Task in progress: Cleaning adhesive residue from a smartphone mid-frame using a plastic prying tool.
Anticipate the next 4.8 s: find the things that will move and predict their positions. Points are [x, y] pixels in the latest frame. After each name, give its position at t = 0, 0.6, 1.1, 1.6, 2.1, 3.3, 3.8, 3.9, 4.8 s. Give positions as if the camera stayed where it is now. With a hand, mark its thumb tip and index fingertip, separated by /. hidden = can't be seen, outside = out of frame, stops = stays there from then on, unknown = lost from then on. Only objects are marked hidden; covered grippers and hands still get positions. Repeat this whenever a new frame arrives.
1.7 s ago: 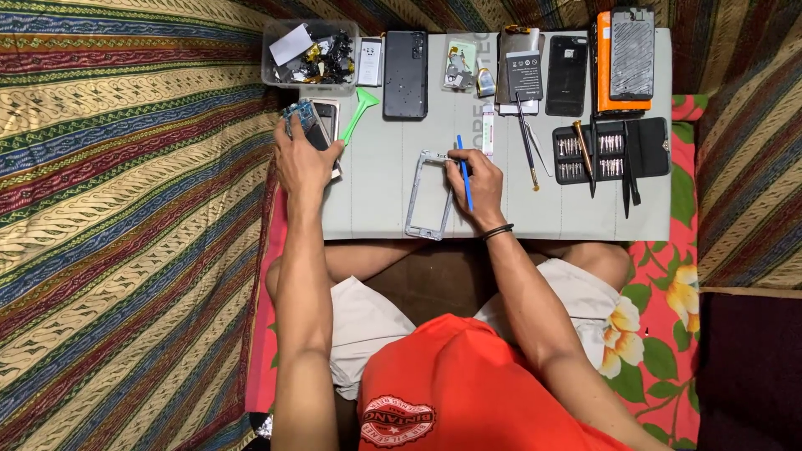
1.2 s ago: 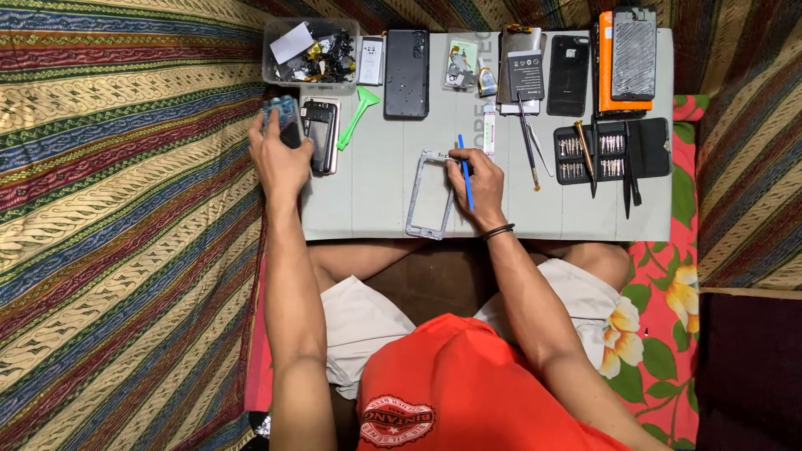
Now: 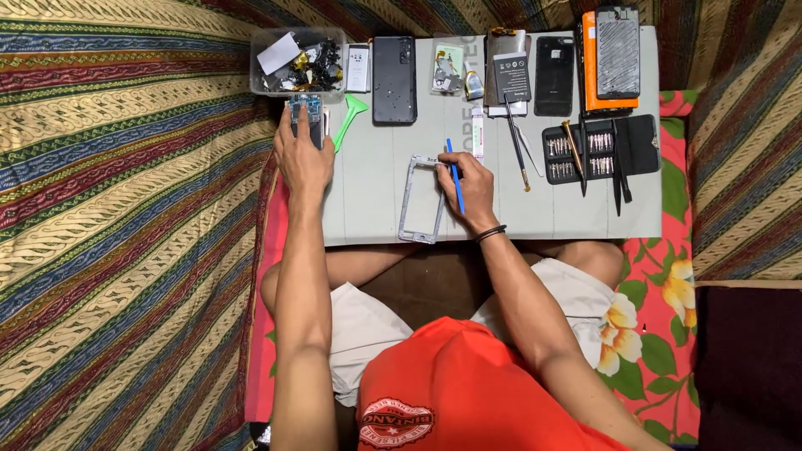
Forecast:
gray smartphone mid-frame: [422, 199] [433, 198] [468, 243] [492, 251] [489, 250] [475, 247] [478, 251] [477, 252] [477, 259]
blue plastic prying tool: [455, 177] [471, 177] [532, 209] [584, 258] [568, 261] [599, 229] [593, 242] [593, 242] [612, 194]
left hand: [328, 141]/[305, 110] [326, 140]/[302, 117] [457, 201]/[466, 192] [475, 208]/[491, 177] [475, 212]/[491, 183] [461, 208]/[478, 181] [461, 212]/[481, 196] [462, 212]/[481, 200] [469, 218]/[488, 205]
right hand: [439, 165]/[439, 159] [452, 166]/[453, 159] [501, 195]/[503, 182] [561, 237]/[570, 228] [529, 226]/[533, 229] [555, 212]/[547, 203] [541, 223]/[533, 215] [543, 224]/[534, 217] [565, 195]/[546, 198]

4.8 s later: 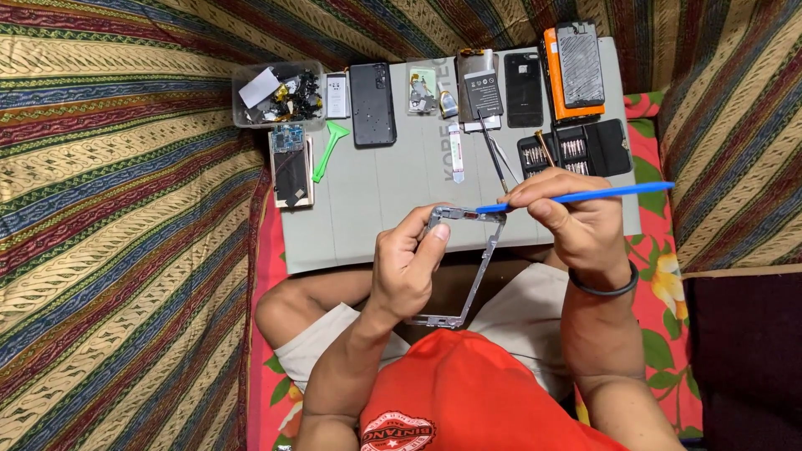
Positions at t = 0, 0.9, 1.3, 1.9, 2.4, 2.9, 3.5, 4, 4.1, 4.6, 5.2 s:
gray smartphone mid-frame: [454, 268] [433, 233] [408, 209] [409, 196] [400, 196] stops
blue plastic prying tool: [575, 197] [507, 237] [497, 253] [522, 248] [563, 204] [529, 235] [505, 243] stops
left hand: [443, 229]/[460, 216] [395, 188]/[410, 170] [361, 171]/[369, 150] [350, 179]/[383, 131] [331, 177]/[375, 132] [330, 177]/[366, 132] [330, 192]/[359, 144] [331, 193]/[359, 144] stops
right hand: [532, 201]/[515, 205] [469, 248]/[475, 219] [457, 258]/[463, 239] [490, 242]/[480, 228] [547, 216]/[523, 219] [490, 224]/[514, 229] [479, 227]/[493, 234] stops

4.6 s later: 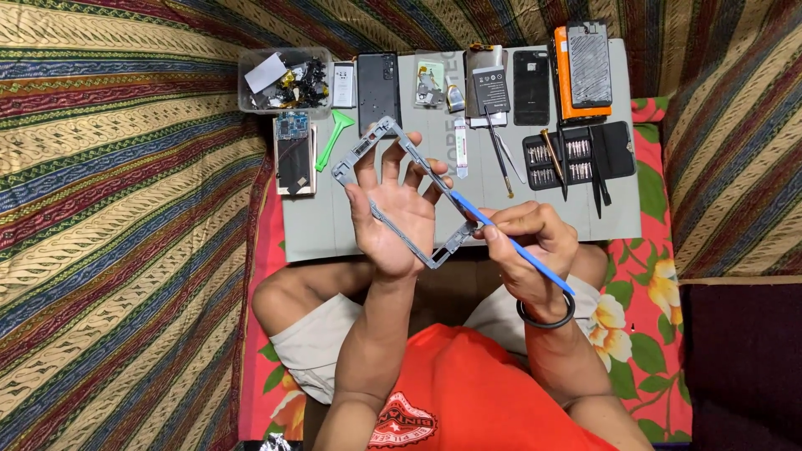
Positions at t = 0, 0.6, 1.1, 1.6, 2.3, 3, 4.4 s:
blue plastic prying tool: [511, 243] [512, 244] [512, 240] [517, 243] [528, 240] [519, 244] [525, 249]
left hand: [344, 185]/[374, 137] [346, 184]/[376, 136] [346, 184]/[376, 137] [347, 184]/[378, 136] [338, 172]/[378, 131] [351, 181]/[390, 142] [352, 184]/[392, 143]
right hand: [483, 227]/[497, 231] [485, 228]/[498, 231] [486, 229]/[499, 234] [491, 228]/[503, 233] [504, 228]/[503, 210] [481, 217]/[487, 226] [484, 220]/[490, 230]

